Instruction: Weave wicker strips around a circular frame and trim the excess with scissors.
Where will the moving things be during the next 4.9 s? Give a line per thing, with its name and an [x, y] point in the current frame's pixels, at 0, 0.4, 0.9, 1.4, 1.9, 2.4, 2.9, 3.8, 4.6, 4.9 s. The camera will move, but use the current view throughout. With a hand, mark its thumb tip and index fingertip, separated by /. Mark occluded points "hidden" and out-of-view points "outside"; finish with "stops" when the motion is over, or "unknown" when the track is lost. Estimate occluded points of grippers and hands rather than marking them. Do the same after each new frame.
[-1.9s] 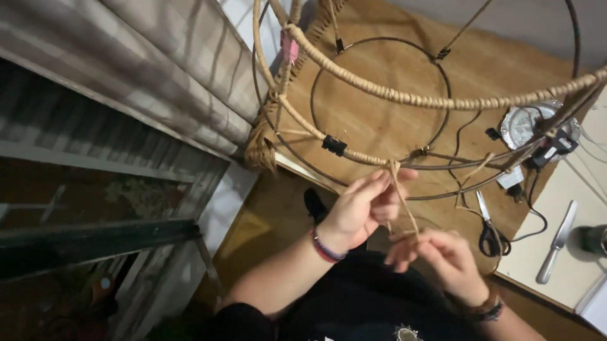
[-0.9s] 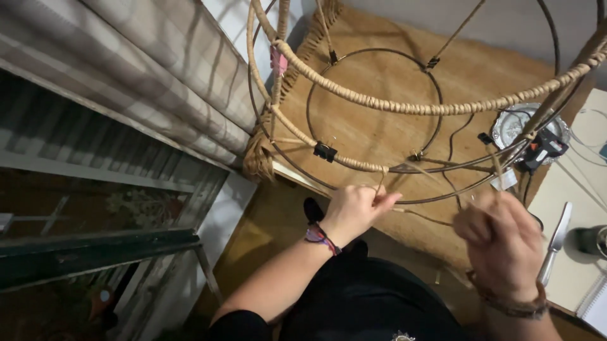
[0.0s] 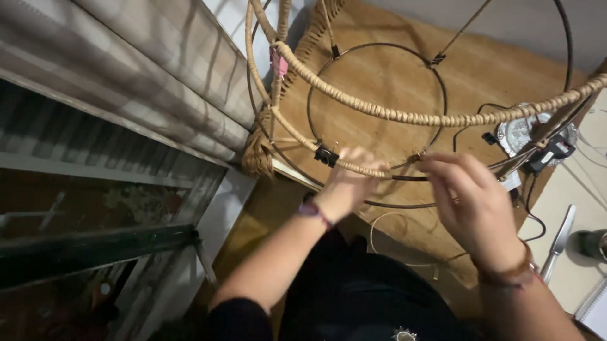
tan wicker strip: [384, 216] [398, 174] [419, 211] [436, 243] [380, 242] [407, 230] [396, 238] [399, 184] [430, 234] [396, 236]
left hand: [387, 185]/[391, 180] [418, 142]/[428, 117] [364, 207]/[372, 211] [387, 188]/[403, 197] [407, 214]/[367, 223] [397, 208]/[389, 227] [400, 204]/[394, 237] [415, 128]/[413, 135] [391, 191]/[405, 186] [401, 153]/[395, 172]
right hand: [432, 173]/[422, 167] [418, 165]/[407, 174] [413, 261]/[400, 273] [583, 301]/[569, 316] [414, 240]/[407, 214] [427, 193]/[403, 183] [421, 253]/[427, 258] [407, 166]/[414, 176] [528, 226]/[521, 238] [525, 205]/[537, 171]

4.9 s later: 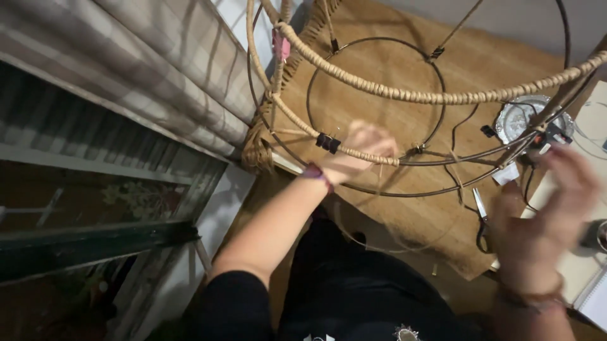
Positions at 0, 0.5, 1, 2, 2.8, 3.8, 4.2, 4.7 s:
tan wicker strip: [398, 227] [438, 173] [429, 202] [423, 204] [411, 213] [343, 243] [347, 244] [364, 240]
left hand: [402, 144]/[396, 164] [420, 124]/[421, 91] [377, 202]/[379, 193] [402, 182]/[426, 191] [412, 181]/[417, 205] [393, 182]/[388, 196] [393, 183]/[392, 203] [392, 184]/[395, 199]
right hand: [527, 190]/[539, 154] [432, 179]/[416, 186] [415, 240]/[405, 249] [402, 246]/[401, 243] [414, 242]/[420, 248] [424, 159]/[412, 203] [475, 154]/[459, 178] [466, 188]/[458, 185]

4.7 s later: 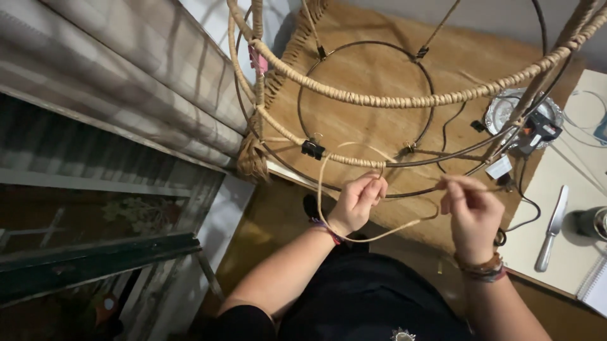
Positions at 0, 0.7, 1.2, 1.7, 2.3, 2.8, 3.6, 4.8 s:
tan wicker strip: [356, 240] [390, 155] [442, 192] [439, 211] [423, 207] [382, 225] [398, 194] [420, 241]
left hand: [379, 182]/[383, 197] [393, 138]/[388, 138] [366, 171]/[352, 147] [378, 198]/[379, 182] [382, 179]/[405, 177] [384, 184]/[404, 187] [403, 204]/[390, 207] [378, 196]/[386, 200]
right hand: [452, 183]/[445, 180] [400, 148]/[406, 166] [422, 215]/[410, 220] [421, 235]/[407, 242] [410, 232]/[402, 236] [434, 248]/[425, 238] [459, 173]/[441, 162] [497, 189]/[481, 178]

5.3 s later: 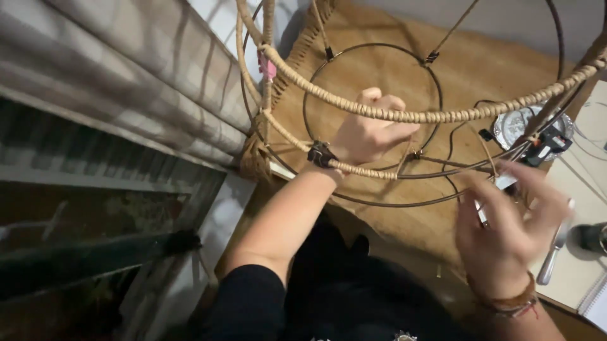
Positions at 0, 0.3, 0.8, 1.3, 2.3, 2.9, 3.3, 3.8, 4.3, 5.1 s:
tan wicker strip: [406, 156] [412, 162] [435, 216] [393, 253] [443, 166] [437, 214] [456, 205] [395, 192] [439, 195] [313, 255]
left hand: [413, 124]/[415, 131] [420, 134]/[418, 116] [393, 189]/[419, 185] [402, 192]/[418, 213] [399, 139]/[403, 99] [391, 203]/[403, 191] [395, 183]/[398, 203] [407, 196]/[396, 218] [404, 186]/[418, 188] [400, 190]/[400, 207]
right hand: [476, 182]/[468, 166] [410, 175]/[408, 177] [427, 252]/[414, 259] [424, 243]/[429, 242] [431, 176]/[417, 180] [422, 250]/[411, 259] [568, 274]/[539, 265] [435, 210]/[429, 205] [426, 203]/[437, 215] [453, 160]/[436, 191]

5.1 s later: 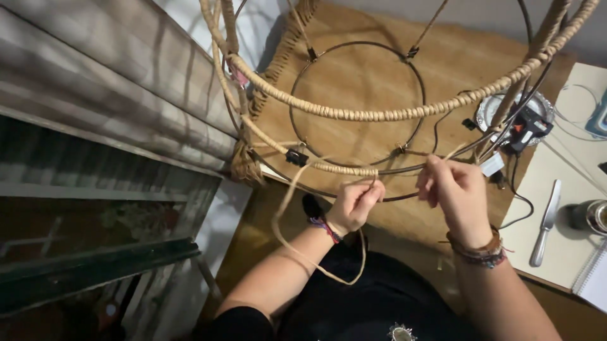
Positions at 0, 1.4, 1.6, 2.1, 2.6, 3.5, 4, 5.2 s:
tan wicker strip: [299, 254] [381, 144] [378, 178] [415, 206] [400, 240] [363, 195] [349, 200] [351, 232]
round metal frame partly wrapped in wicker: [384, 116] [377, 115] [377, 115] [377, 115] [357, 77] [349, 120] stops
left hand: [380, 185]/[381, 201] [380, 124]/[387, 123] [379, 152]/[376, 120] [376, 184]/[393, 183] [331, 168]/[332, 179] [349, 198]/[366, 219] [357, 213]/[343, 218] [327, 202]/[329, 214]
right hand: [427, 153]/[413, 184] [377, 156]/[380, 164] [412, 172]/[403, 170] [436, 234]/[421, 236] [557, 250]/[528, 249] [370, 239]/[381, 238] [387, 218]/[366, 206] [393, 256]/[388, 249]

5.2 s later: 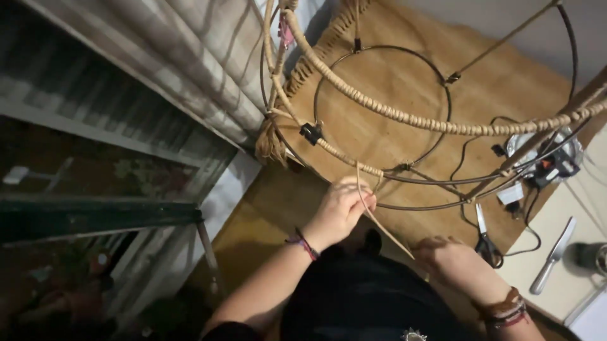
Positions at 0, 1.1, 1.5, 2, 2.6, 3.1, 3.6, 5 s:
tan wicker strip: [384, 230] [418, 212] [386, 191] [385, 182] [407, 219] [415, 241] [373, 240] [412, 222]
left hand: [375, 197]/[372, 209] [382, 188]/[396, 204] [376, 187]/[386, 188] [429, 96]/[430, 105] [361, 193]/[379, 200] [386, 186]/[392, 202] [396, 207]/[375, 221] [360, 192]/[348, 180]
right hand: [417, 262]/[412, 254] [441, 268]/[426, 272] [490, 194]/[521, 177] [396, 161]/[401, 161] [402, 256]/[389, 261] [536, 279]/[516, 270] [405, 234]/[396, 234] [407, 259]/[390, 266]

